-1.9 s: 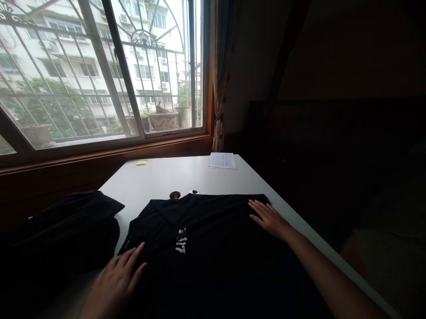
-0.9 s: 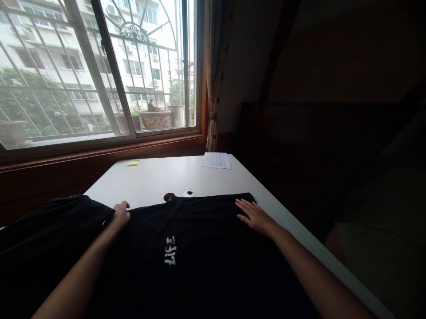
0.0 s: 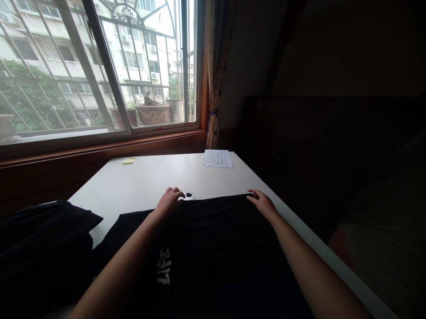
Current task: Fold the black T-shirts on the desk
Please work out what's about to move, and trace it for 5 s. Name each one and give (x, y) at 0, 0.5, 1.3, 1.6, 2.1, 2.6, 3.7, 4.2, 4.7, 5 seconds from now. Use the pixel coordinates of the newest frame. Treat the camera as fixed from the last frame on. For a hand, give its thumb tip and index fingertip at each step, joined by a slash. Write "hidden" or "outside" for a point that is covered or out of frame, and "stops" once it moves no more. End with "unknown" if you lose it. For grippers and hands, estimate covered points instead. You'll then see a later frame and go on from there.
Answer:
left hand: (182, 200)/(186, 199) (183, 200)/(183, 202) (190, 197)/(193, 198) (200, 199)/(202, 203) (198, 197)/(199, 199) (198, 197)/(198, 198) (220, 207)/(222, 199) (223, 209)/(222, 197) (216, 205)/(214, 194) (212, 204)/(215, 198)
right hand: (248, 196)/(247, 191) (250, 197)/(247, 191) (246, 195)/(245, 191) (247, 195)/(245, 191) (247, 193)/(247, 192) (247, 189)/(248, 190) (245, 190)/(245, 190) (228, 198)/(225, 196) (232, 202)/(232, 193) (233, 200)/(233, 193)

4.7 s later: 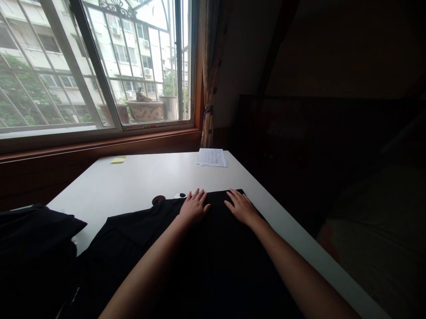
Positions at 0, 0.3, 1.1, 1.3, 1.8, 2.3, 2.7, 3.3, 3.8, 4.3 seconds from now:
left hand: (210, 205)/(208, 194) (206, 204)/(209, 199) (195, 195)/(197, 198) (194, 194)/(197, 197) (197, 195)/(195, 194) (194, 192)/(197, 193) (195, 193)/(196, 195) (216, 202)/(220, 196) (222, 206)/(221, 195) (223, 207)/(222, 195)
right hand: (226, 201)/(226, 193) (227, 199)/(227, 192) (217, 194)/(216, 196) (215, 192)/(215, 196) (216, 192)/(215, 193) (216, 189)/(216, 188) (224, 188)/(229, 189) (230, 184)/(234, 187) (241, 181)/(240, 182) (236, 198)/(232, 192)

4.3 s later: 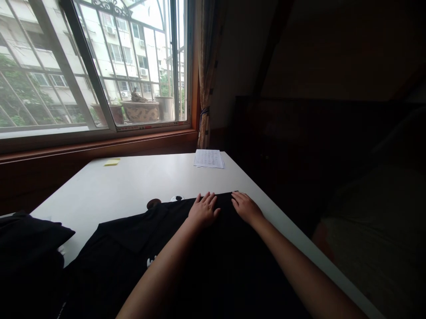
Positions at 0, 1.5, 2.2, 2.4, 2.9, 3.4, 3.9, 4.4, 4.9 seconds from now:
left hand: (220, 210)/(219, 198) (172, 200)/(171, 203) (160, 199)/(161, 201) (163, 204)/(163, 205) (160, 201)/(160, 204) (164, 202)/(163, 204) (163, 201)/(162, 203) (161, 203)/(166, 205) (161, 202)/(167, 206)

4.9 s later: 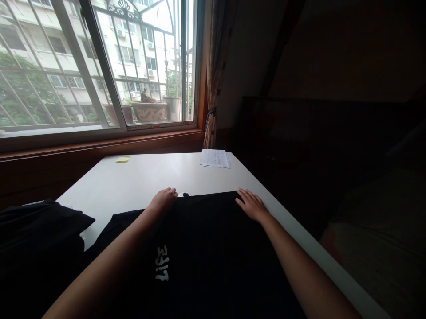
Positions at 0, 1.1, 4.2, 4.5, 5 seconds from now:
left hand: (170, 198)/(175, 201) (178, 196)/(176, 192) (204, 205)/(200, 195) (203, 205)/(198, 195) (202, 206)/(196, 195)

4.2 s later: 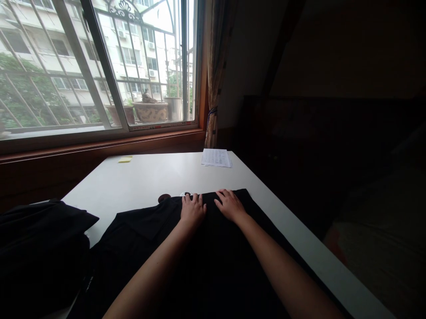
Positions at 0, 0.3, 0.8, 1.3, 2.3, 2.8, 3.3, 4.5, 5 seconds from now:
left hand: (205, 204)/(201, 195) (205, 205)/(199, 194) (203, 205)/(198, 194) (201, 205)/(196, 194) (183, 205)/(184, 196) (186, 211)/(185, 198) (171, 223)/(174, 206) unknown
right hand: (215, 200)/(215, 192) (223, 200)/(222, 192) (232, 198)/(233, 191) (235, 197)/(235, 190) unknown

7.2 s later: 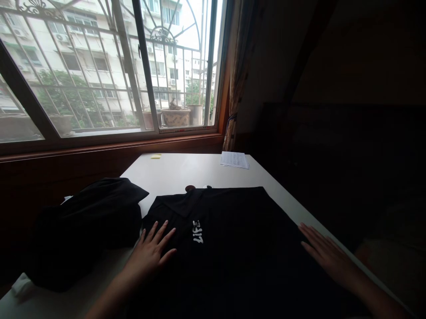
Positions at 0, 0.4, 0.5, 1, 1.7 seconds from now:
black T-shirt with white LIFE lettering: (226, 246) (226, 246) (227, 244) (221, 242) (217, 241)
left hand: (174, 249)/(175, 229) (160, 204)/(160, 200) (161, 201)/(161, 198) (162, 197)/(158, 196) (158, 193)/(157, 196)
right hand: (306, 248)/(300, 228) (298, 215)/(294, 214) (289, 205)/(286, 205) (262, 187)/(262, 187) (261, 186)/(262, 187)

